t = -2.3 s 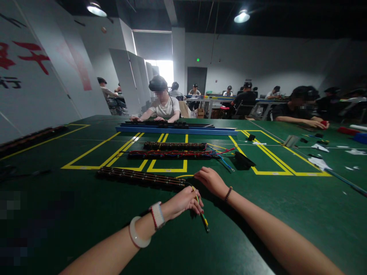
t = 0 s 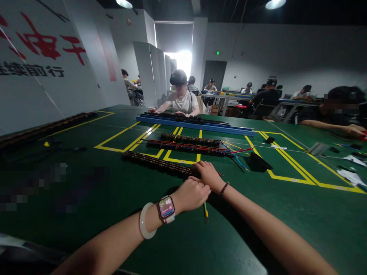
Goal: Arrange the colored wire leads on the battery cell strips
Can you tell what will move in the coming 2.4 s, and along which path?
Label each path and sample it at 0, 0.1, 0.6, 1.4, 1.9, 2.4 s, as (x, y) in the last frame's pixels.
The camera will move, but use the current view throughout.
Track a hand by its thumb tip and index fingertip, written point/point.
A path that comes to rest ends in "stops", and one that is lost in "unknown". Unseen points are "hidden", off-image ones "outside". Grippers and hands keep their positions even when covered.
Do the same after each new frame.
battery cell strip with yellow leads: (162, 165) (160, 164) (161, 162) (179, 150) stops
left hand: (212, 194)/(207, 197) (206, 194)/(202, 198) (192, 184)/(189, 190) stops
right hand: (190, 177)/(193, 166) (185, 177)/(189, 166) (179, 169)/(186, 163) (196, 152)/(199, 144) (193, 144)/(197, 143) (193, 153)/(195, 147)

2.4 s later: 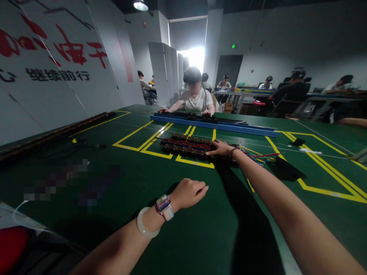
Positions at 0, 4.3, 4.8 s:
battery cell strip with yellow leads: (191, 149) outside outside
battery cell strip with red and blue leads: (195, 144) outside (225, 142)
right hand: (206, 154)/(209, 148) outside (236, 150)/(247, 144)

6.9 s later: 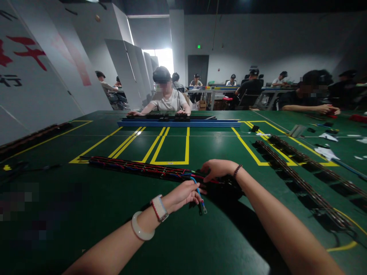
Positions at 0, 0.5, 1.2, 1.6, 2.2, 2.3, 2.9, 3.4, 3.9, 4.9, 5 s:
battery cell strip with red and blue leads: (140, 168) (140, 167) (135, 167) stops
left hand: (201, 184)/(202, 188) (201, 183)/(203, 186) (198, 182)/(196, 186) (196, 179)/(196, 187) (196, 179)/(195, 185) (195, 179)/(195, 184) (193, 181)/(195, 183) (193, 182)/(195, 182) (191, 178)/(193, 184) (193, 181)/(193, 186) (193, 180)/(192, 188)
right hand: (205, 182)/(202, 175) (204, 186)/(206, 179) (195, 186)/(199, 180) (200, 171)/(205, 173) (199, 171)/(198, 169) (199, 176)/(196, 172) (191, 166)/(193, 170) (182, 170)/(181, 167) (198, 171)/(197, 170) (196, 165)/(194, 162) (201, 162)/(200, 160)

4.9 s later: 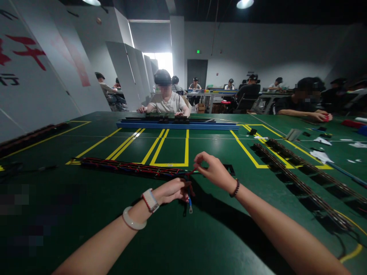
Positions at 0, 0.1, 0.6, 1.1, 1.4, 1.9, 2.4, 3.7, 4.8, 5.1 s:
right hand: (196, 167)/(195, 164) (201, 165)/(200, 162) (207, 178)/(200, 168) (203, 182)/(203, 182) (199, 189)/(199, 187) (200, 174)/(203, 175) (201, 168)/(201, 169) (173, 170)/(177, 172) (202, 174)/(198, 172) (194, 178)/(191, 163)

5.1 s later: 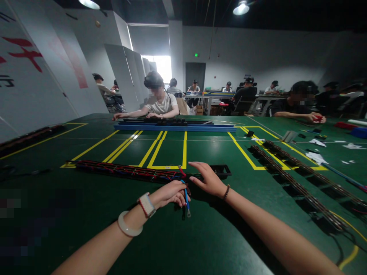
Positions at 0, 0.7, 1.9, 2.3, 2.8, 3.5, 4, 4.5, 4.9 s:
right hand: (192, 180)/(189, 165) (203, 173)/(199, 166) (198, 194)/(197, 188) (198, 175)/(201, 176) (198, 170)/(197, 170) (191, 178)/(189, 177) (178, 170)/(179, 172) (196, 175)/(193, 172) (196, 175)/(193, 173)

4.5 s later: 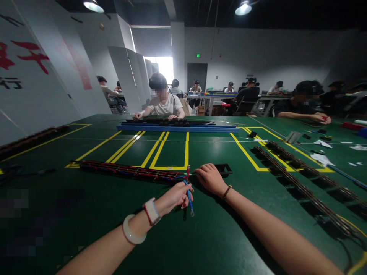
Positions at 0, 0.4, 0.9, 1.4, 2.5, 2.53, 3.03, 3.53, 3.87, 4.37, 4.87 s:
battery cell strip with red and blue leads: (132, 171) (133, 171) (133, 171) (132, 171) (131, 170) (131, 170) (137, 169) (145, 159) (163, 147) (165, 144) (165, 144)
left hand: (192, 184)/(192, 190) (192, 187)/(188, 198) (182, 177)/(182, 180) (187, 181)/(193, 172) (181, 176)/(180, 167) (181, 175)/(181, 167) (191, 191)/(194, 185) (193, 196)/(192, 193) (193, 196)/(191, 194) (193, 196)/(191, 194) (194, 197)/(192, 197)
right hand: (198, 176)/(195, 173) (198, 176)/(195, 174) (188, 189)/(196, 188) (197, 186)/(196, 188) (195, 179)/(189, 175) (194, 179)/(188, 174) (180, 172)/(190, 167) (189, 156)/(197, 154) (198, 146)/(206, 146) (214, 146)/(217, 141) unknown

